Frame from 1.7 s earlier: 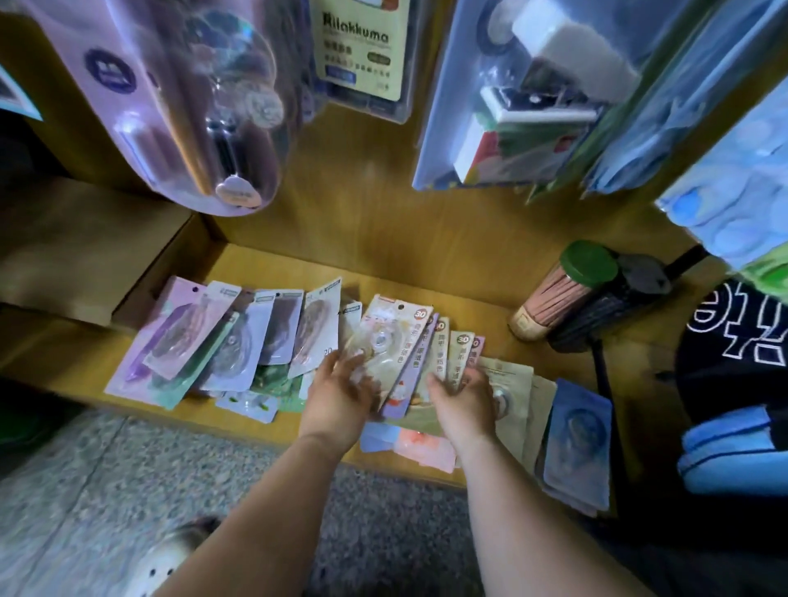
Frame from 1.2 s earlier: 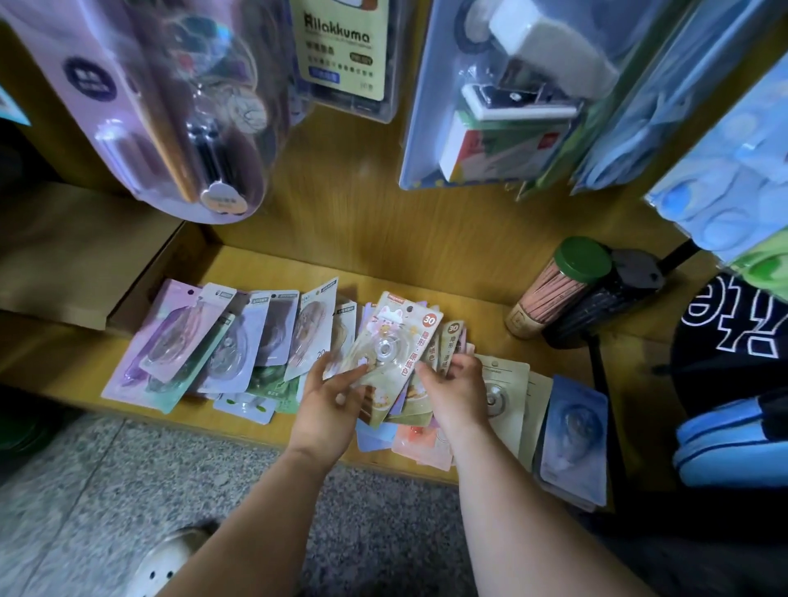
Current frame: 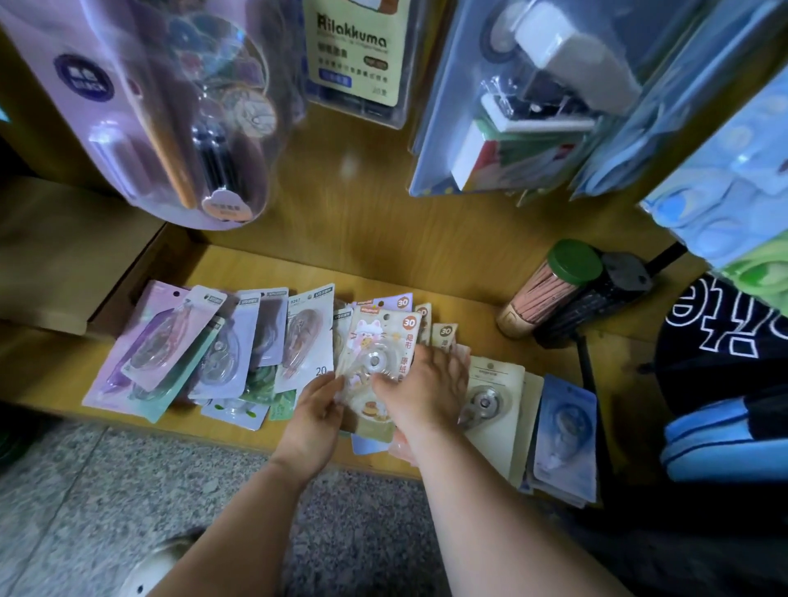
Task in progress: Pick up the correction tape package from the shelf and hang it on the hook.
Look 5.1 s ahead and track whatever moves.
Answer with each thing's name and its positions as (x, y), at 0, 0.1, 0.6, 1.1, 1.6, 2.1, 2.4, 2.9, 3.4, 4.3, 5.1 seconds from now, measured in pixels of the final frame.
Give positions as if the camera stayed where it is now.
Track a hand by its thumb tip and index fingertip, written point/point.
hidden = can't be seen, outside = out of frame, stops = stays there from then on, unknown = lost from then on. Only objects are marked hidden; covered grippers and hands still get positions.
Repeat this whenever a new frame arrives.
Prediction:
beige cartoon correction tape package: (376, 366) (375, 363) (383, 362) (442, 369) outside hidden hidden hidden hidden hidden hidden
purple cartoon correction tape package: (389, 304) (386, 298) (384, 299) (417, 287) hidden hidden hidden hidden hidden hidden hidden
beige cartoon correction tape package: (422, 322) (418, 315) (425, 321) (464, 299) (624, 208) hidden hidden hidden hidden hidden hidden
left hand: (332, 401)/(342, 378) (332, 403)/(343, 378) (331, 410)/(354, 381) (348, 371)/(340, 364) outside/(545, 539) unknown
right hand: (375, 367)/(417, 337) (373, 366)/(408, 335) (371, 362)/(399, 341) (436, 369)/(448, 340) outside unknown

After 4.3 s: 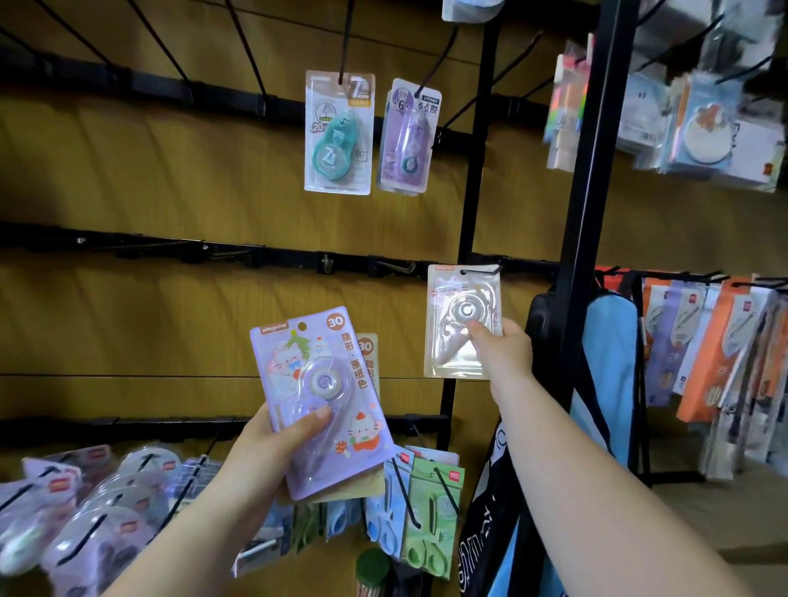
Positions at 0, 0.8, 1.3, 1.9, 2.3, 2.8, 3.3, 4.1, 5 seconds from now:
beige cartoon correction tape package: (463, 321) (436, 315) (436, 315) (436, 315) (436, 315) hidden hidden hidden hidden
purple cartoon correction tape package: (321, 401) (328, 414) (438, 357) (499, 334) (484, 337) (448, 319) (464, 314) stops
beige cartoon correction tape package: (368, 361) (379, 358) (353, 428) (354, 428) (352, 428) (350, 413) (401, 399) (502, 330) (490, 335)
left hand: (334, 410)/(338, 389) (347, 434)/(349, 399) (358, 456)/(348, 415) (353, 457)/(352, 417) (353, 455)/(349, 414) (345, 436)/(346, 396) (405, 422)/(398, 388) (494, 365)/(489, 384) (478, 369)/(473, 391)
right hand: (472, 315)/(475, 315) (366, 382)/(370, 392) (482, 336)/(474, 343) (536, 327)/(526, 334) (528, 331)/(514, 337) (484, 318)/(475, 323) (436, 347)/(422, 360) (522, 318)/(528, 287) (511, 325)/(516, 298)

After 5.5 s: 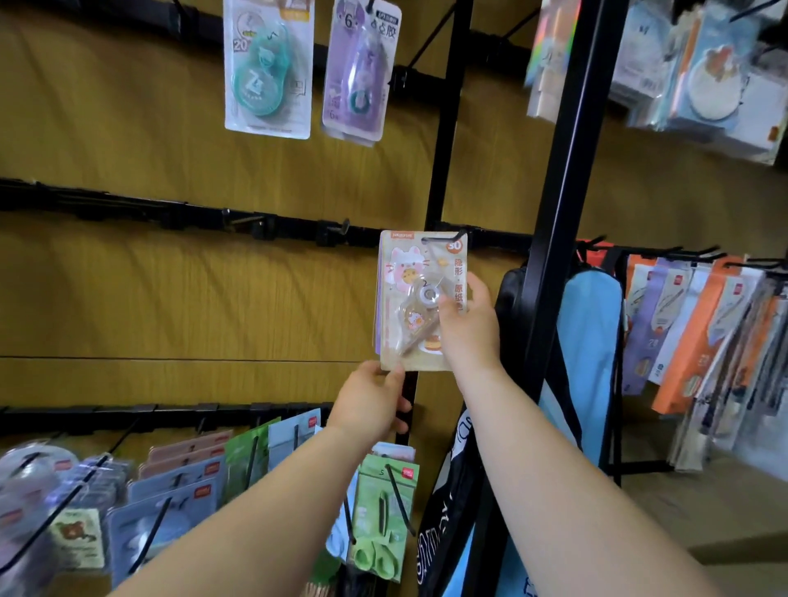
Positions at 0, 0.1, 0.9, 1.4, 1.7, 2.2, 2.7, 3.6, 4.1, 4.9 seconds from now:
beige cartoon correction tape package: (422, 300) (421, 298) (396, 300) stops
pale yellow cartoon correction tape package: hidden hidden outside outside outside outside outside outside (326, 589) (473, 307)
pink cartoon correction tape package: hidden hidden outside outside outside outside outside outside outside (266, 416)
left hand: (397, 362)/(390, 362) (398, 378)/(400, 389) outside outside outside outside outside outside outside (255, 439)/(257, 425)
right hand: (444, 291)/(457, 266) (438, 309)/(460, 282) outside outside outside outside outside outside (365, 553)/(357, 538) (496, 314)/(491, 309)

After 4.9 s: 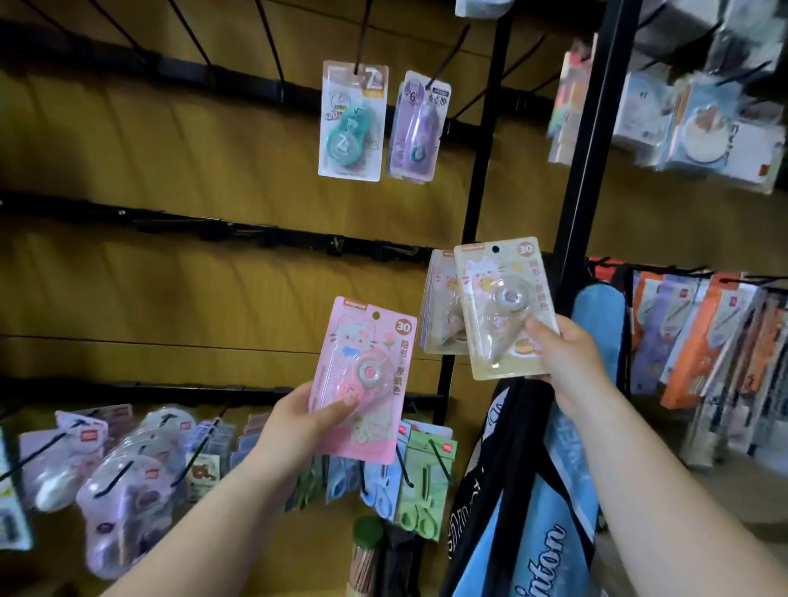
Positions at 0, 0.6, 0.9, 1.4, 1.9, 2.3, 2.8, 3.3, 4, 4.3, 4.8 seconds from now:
pale yellow cartoon correction tape package: (506, 308) (487, 313) (462, 305) (452, 289) (452, 289) (452, 289) (452, 289) (452, 289) hidden hidden hidden
pink cartoon correction tape package: (363, 379) (370, 382) (364, 377) (382, 370) (450, 351) (504, 307) (487, 317) (474, 317) (466, 310) stops
left hand: (359, 392)/(358, 385) (365, 395)/(367, 387) (357, 391)/(361, 380) (378, 385)/(379, 375) (428, 385)/(427, 389) (477, 330)/(479, 337) (462, 340)/(459, 346) (450, 338)/(447, 348) (434, 350)/(423, 362) (407, 387)/(412, 398) outside
right hand: (522, 315)/(518, 311) (501, 323)/(495, 323) (475, 318)/(474, 323) (446, 346)/(454, 338) (483, 323)/(465, 333) (541, 281)/(536, 270) (526, 293)/(525, 283) (514, 300)/(510, 291) (478, 325)/(495, 317) (478, 358)/(494, 336) outside

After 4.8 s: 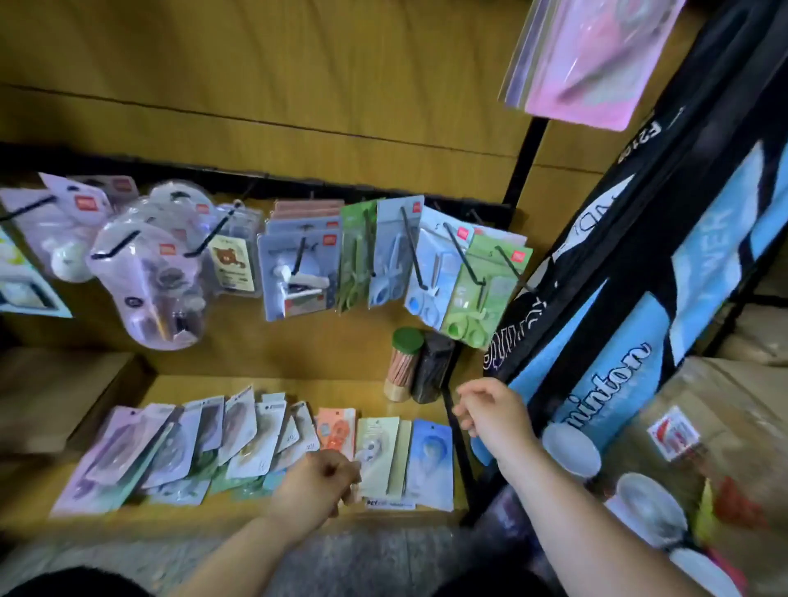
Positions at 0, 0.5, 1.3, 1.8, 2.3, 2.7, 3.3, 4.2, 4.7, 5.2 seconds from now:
blue correction tape package: (431, 463) (431, 463) (421, 451) (413, 450) (413, 446) (438, 435) (397, 423) (625, 250) hidden outside
teal correction tape package: hidden hidden hidden hidden hidden (420, 402) (363, 399) hidden hidden hidden
lilac correction tape package: hidden hidden hidden hidden hidden hidden hidden (387, 159) outside outside
left hand: (356, 461)/(356, 487) (352, 467)/(350, 460) (376, 469)/(373, 463) (377, 475)/(373, 461) (374, 486)/(373, 463) (375, 483)/(371, 457) (354, 409)/(360, 414) (362, 235)/(374, 226) (325, 52)/(330, 63) (334, 51)/(320, 57)
right hand: (468, 398)/(453, 397) (417, 459)/(419, 462) (422, 450)/(438, 453) (405, 455)/(426, 446) (399, 452)/(415, 451) (426, 439)/(445, 439) (391, 440)/(389, 424) (476, 303)/(476, 243) outside outside

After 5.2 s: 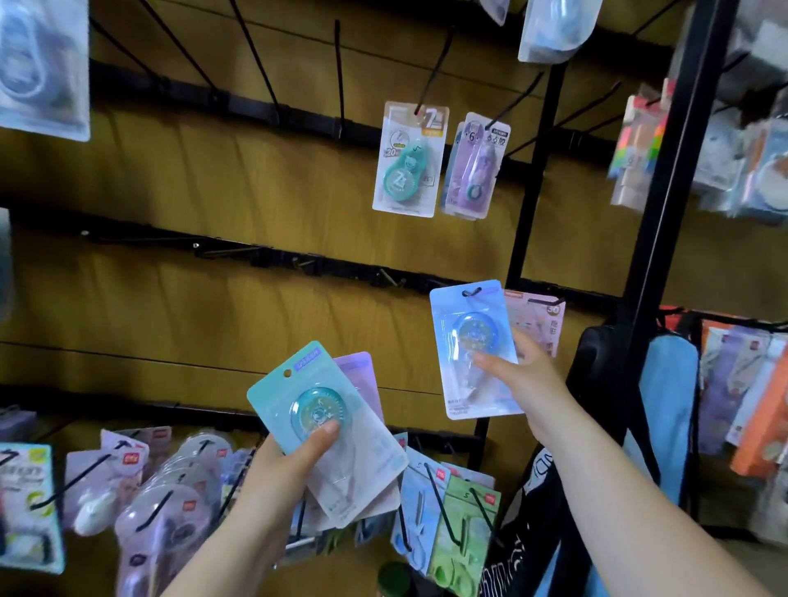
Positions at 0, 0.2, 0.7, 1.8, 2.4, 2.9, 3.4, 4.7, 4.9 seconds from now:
blue correction tape package: (475, 348) (459, 339) (425, 336) (425, 336) (425, 336) hidden hidden hidden hidden
teal correction tape package: (326, 431) (322, 446) (302, 494) (479, 349) (466, 347) (444, 326) stops
lilac correction tape package: (361, 382) (360, 390) (350, 428) (329, 483) (345, 467) (368, 439) (469, 352) (448, 338) (448, 338)
left hand: (351, 423)/(341, 409) (344, 436)/(336, 423) (331, 503)/(328, 465) (332, 503)/(325, 478) (346, 492)/(343, 466) (370, 464)/(366, 431) (462, 379)/(456, 374) (440, 459)/(435, 490) outside
right hand: (471, 349)/(479, 323) (459, 339)/(470, 319) (427, 377)/(437, 358) (509, 350)/(510, 354) (490, 348)/(486, 352) (436, 364)/(437, 359) (498, 308)/(488, 331) (481, 380)/(476, 383) (442, 476)/(435, 490)

